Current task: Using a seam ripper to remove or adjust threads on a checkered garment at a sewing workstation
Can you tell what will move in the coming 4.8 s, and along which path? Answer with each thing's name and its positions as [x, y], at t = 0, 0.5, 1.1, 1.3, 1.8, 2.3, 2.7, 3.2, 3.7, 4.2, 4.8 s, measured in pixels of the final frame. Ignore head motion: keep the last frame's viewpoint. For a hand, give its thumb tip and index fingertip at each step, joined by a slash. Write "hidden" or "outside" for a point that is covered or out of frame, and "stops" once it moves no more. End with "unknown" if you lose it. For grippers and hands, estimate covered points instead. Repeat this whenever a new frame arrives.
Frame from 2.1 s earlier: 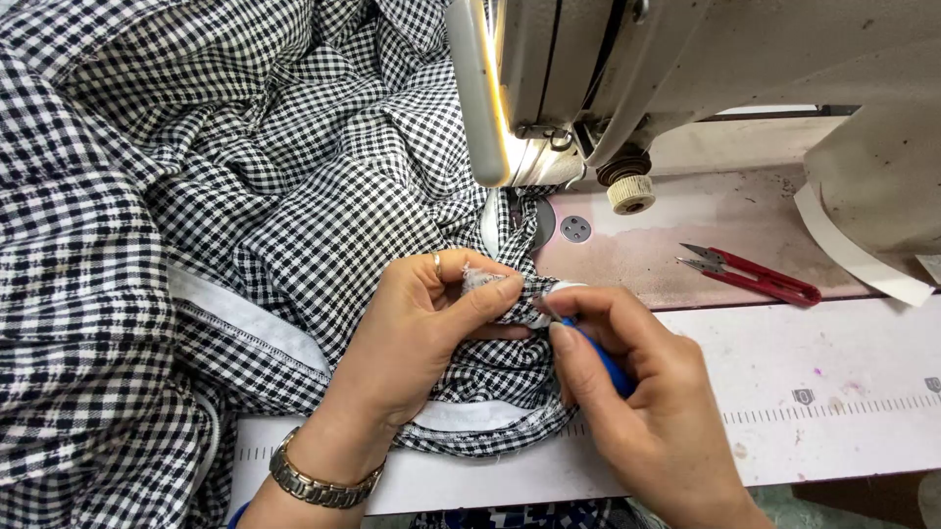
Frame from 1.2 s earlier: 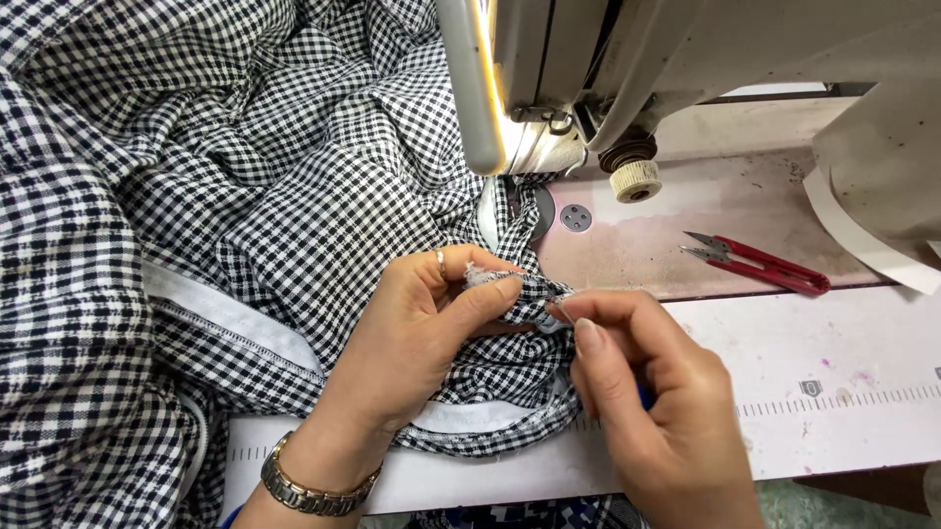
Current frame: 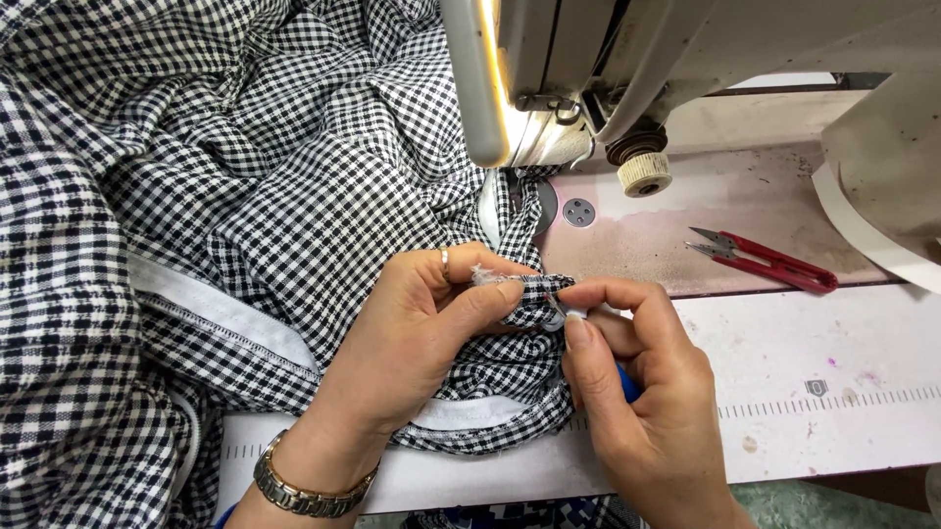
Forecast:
blue seam ripper: [625, 381] [621, 376] [609, 330] [619, 283] [616, 319] [596, 314] [636, 292] [699, 273] [628, 384] [628, 385] [621, 380]
black-and-white checkered garment: [266, 228] [265, 228] [260, 231] [261, 232] [259, 234] [257, 241] [263, 238] [273, 236] [275, 239] stops
tuft of white thread scraps: [484, 275] [484, 275] [489, 278] [489, 277] [493, 280] [500, 285] [492, 256] [494, 271] [507, 281] stops
left hand: [521, 289]/[542, 294] [521, 290]/[541, 298] [533, 290]/[531, 292] [534, 288]/[534, 286] [532, 296]/[534, 290] [540, 304]/[533, 288] [506, 254]/[537, 275] [510, 281]/[540, 271] [529, 284]/[526, 302] stops
right hand: [574, 332]/[566, 302] [571, 328]/[566, 299] [608, 334]/[589, 290] [621, 296]/[595, 282] [557, 290]/[565, 289] [557, 295]/[563, 306] [587, 275]/[593, 285] [698, 292]/[643, 273] [578, 339]/[565, 317] stops

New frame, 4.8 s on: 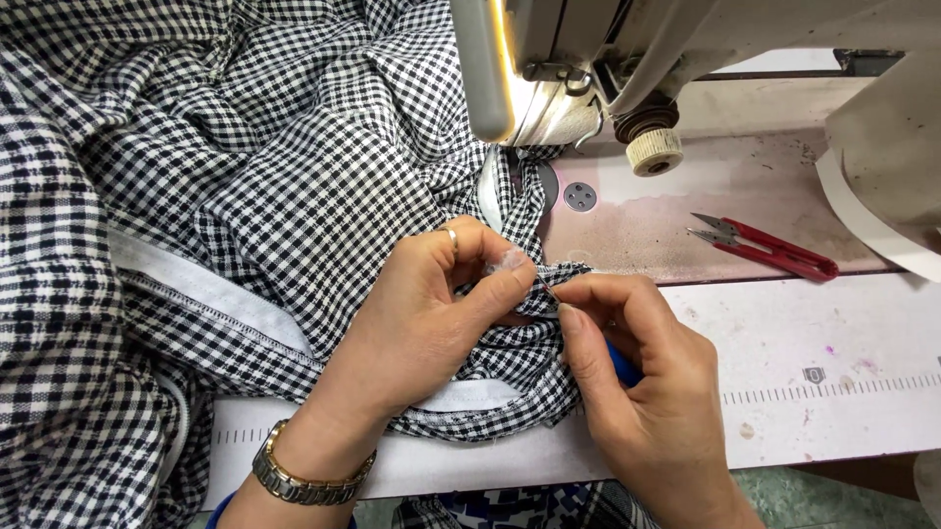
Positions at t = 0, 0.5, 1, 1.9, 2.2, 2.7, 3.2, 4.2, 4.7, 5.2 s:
blue seam ripper: [619, 361] [618, 360] [615, 360] [605, 353] [610, 325] [619, 275] [658, 278] [621, 312] [631, 298] [635, 330]
tuft of white thread scraps: [507, 262] [505, 261] [506, 261] [509, 268] [514, 268] [507, 271] [502, 269] [514, 269] [489, 248] [506, 283]
left hand: [532, 267]/[525, 289] [532, 266]/[526, 288] [531, 268]/[529, 283] [531, 276]/[525, 291] [539, 277]/[535, 292] [533, 287]/[528, 277] [541, 297]/[534, 274] [534, 289]/[539, 261] [516, 260]/[523, 235] [532, 296]/[528, 256]
right hand: [569, 322]/[563, 297] [567, 320]/[558, 297] [565, 318]/[565, 295] [558, 310]/[545, 278] [621, 285]/[608, 275] [555, 290]/[541, 253] [600, 278]/[615, 279] [564, 303]/[566, 283] [574, 286]/[577, 285] [607, 310]/[573, 284]

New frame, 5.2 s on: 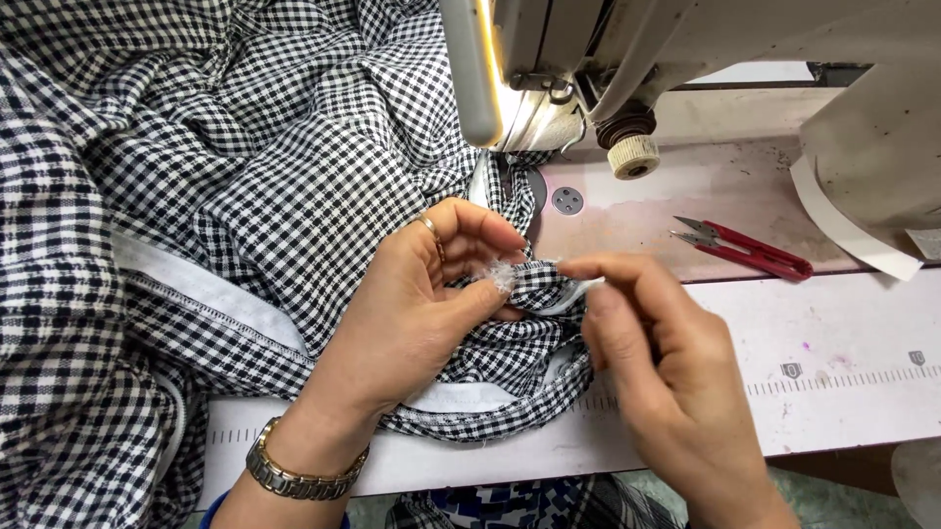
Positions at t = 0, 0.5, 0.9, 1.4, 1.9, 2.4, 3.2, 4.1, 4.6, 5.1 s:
blue seam ripper: [622, 319] [626, 352] [622, 351] [620, 354] [659, 279] [615, 279] [745, 244] [652, 221] [914, 229] [933, 305]
black-and-white checkered garment: [265, 220] [267, 221] [267, 222] [270, 224] [273, 225] [268, 222] [265, 224] [248, 231] [266, 223] [499, 298]
tuft of white thread scraps: [498, 275] [497, 280] [497, 282] [498, 282] [502, 276] [509, 276] [507, 287] [559, 236] [865, 184] [854, 315]
left hand: [523, 287]/[519, 249] [513, 292]/[520, 255] [516, 293]/[517, 258] [529, 291]/[518, 260] [538, 296]/[519, 262] [539, 294]/[515, 256] [535, 305]/[520, 263] [484, 237]/[513, 213] [562, 283]/[561, 240] [896, 369]/[907, 280]
right hand: [595, 298]/[562, 275] [569, 306]/[548, 277] [565, 303]/[543, 281] [568, 304]/[547, 276] [678, 269]/[631, 254] [544, 277]/[543, 250] [701, 240]/[723, 232] [578, 219]/[599, 242] [919, 172]/[886, 205] [854, 298]/[838, 322]

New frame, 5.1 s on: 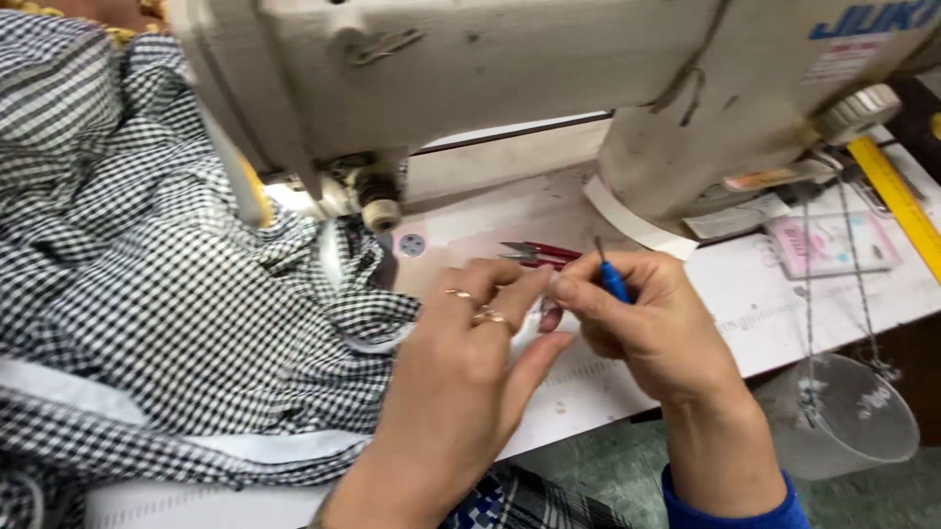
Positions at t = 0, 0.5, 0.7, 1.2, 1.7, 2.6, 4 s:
blue seam ripper: [612, 279] [712, 326] [753, 317] [885, 352] [939, 405] [933, 445] outside
tuft of white thread scraps: [550, 298] [648, 281] [711, 301] [787, 336] [867, 385] [860, 399] [932, 379]
left hand: [566, 334]/[548, 268] [651, 300]/[653, 262] [721, 297]/[719, 279] [793, 322]/[784, 321] [836, 382]/[855, 382] [845, 393]/[851, 386] [812, 471]/[865, 455]
right hand: [562, 285]/[563, 305] [701, 272]/[628, 279] [716, 313]/[670, 289] [900, 364]/[837, 327] outside/[919, 400] [900, 435]/[874, 416] outside

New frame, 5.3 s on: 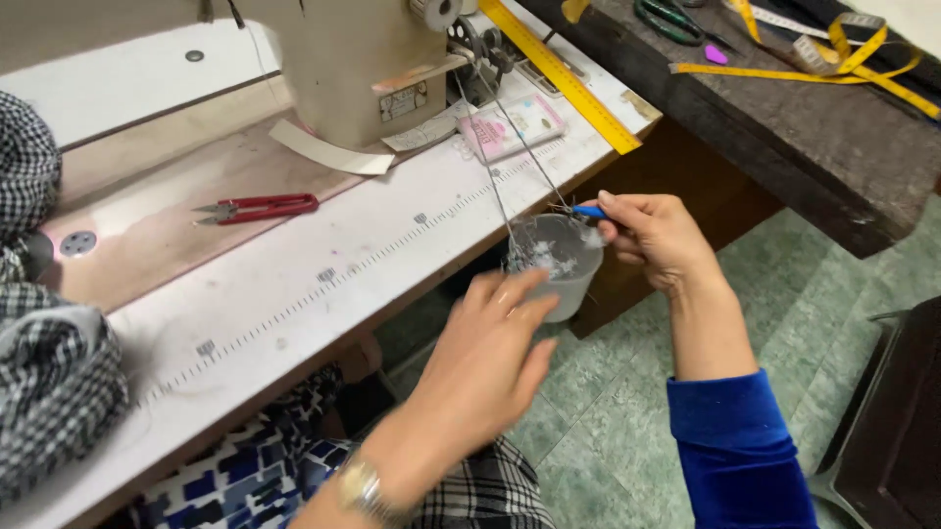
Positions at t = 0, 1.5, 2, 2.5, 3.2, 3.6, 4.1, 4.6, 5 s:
blue seam ripper: [591, 212] [615, 288] [603, 304] [670, 268] [220, 286] [217, 313] [247, 314] [251, 292] [251, 292]
black-and-white checkered garment: [44, 345] [44, 345] [44, 345] [44, 345] [44, 345] outside outside outside outside
tuft of white thread scraps: [550, 259] [549, 284] [543, 287] [543, 287] hidden hidden hidden hidden hidden
left hand: [554, 345]/[553, 300] [514, 345]/[537, 296] [438, 358]/[461, 296] [187, 446]/[214, 423] outside outside outside outside [11, 406]/outside
right hand: [601, 195]/[580, 208] [611, 285]/[602, 281] [594, 296]/[591, 305] [664, 249]/[653, 242] [152, 298]/[133, 296] [142, 283]/[143, 293] [194, 327]/[201, 314] [100, 397]/[81, 384] [171, 405]/[171, 420]

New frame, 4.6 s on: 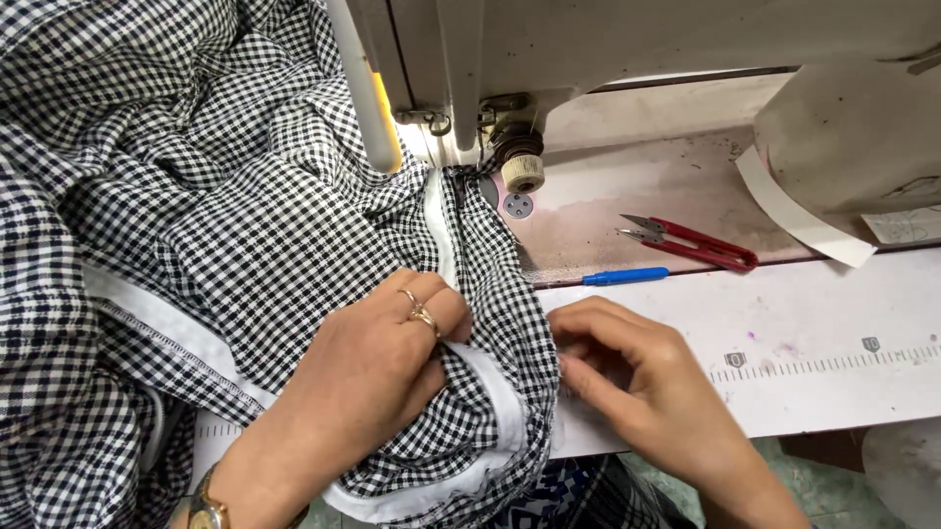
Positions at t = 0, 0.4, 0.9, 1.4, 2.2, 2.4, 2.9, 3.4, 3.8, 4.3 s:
black-and-white checkered garment: [247, 247] [249, 240] [253, 238] [265, 231] [269, 232] [268, 235] [272, 237] [275, 238] [276, 240] [279, 230]
left hand: [429, 359]/[453, 338] [505, 338]/[445, 350] [469, 350]/[532, 304] [494, 328]/[517, 290] [473, 345]/[485, 298] [467, 340]/[483, 298] [469, 341]/[483, 297] [475, 344]/[505, 251] [480, 348]/[503, 257] [454, 329]/[497, 255]
right hand: [557, 363]/[539, 337] [559, 375]/[560, 391] [539, 312]/[521, 294] [562, 288]/[554, 269] [535, 255]/[513, 253] [505, 260]/[509, 249] [522, 249]/[535, 259] [546, 276]/[544, 268] [509, 249]/[507, 254] [550, 281]/[557, 281]

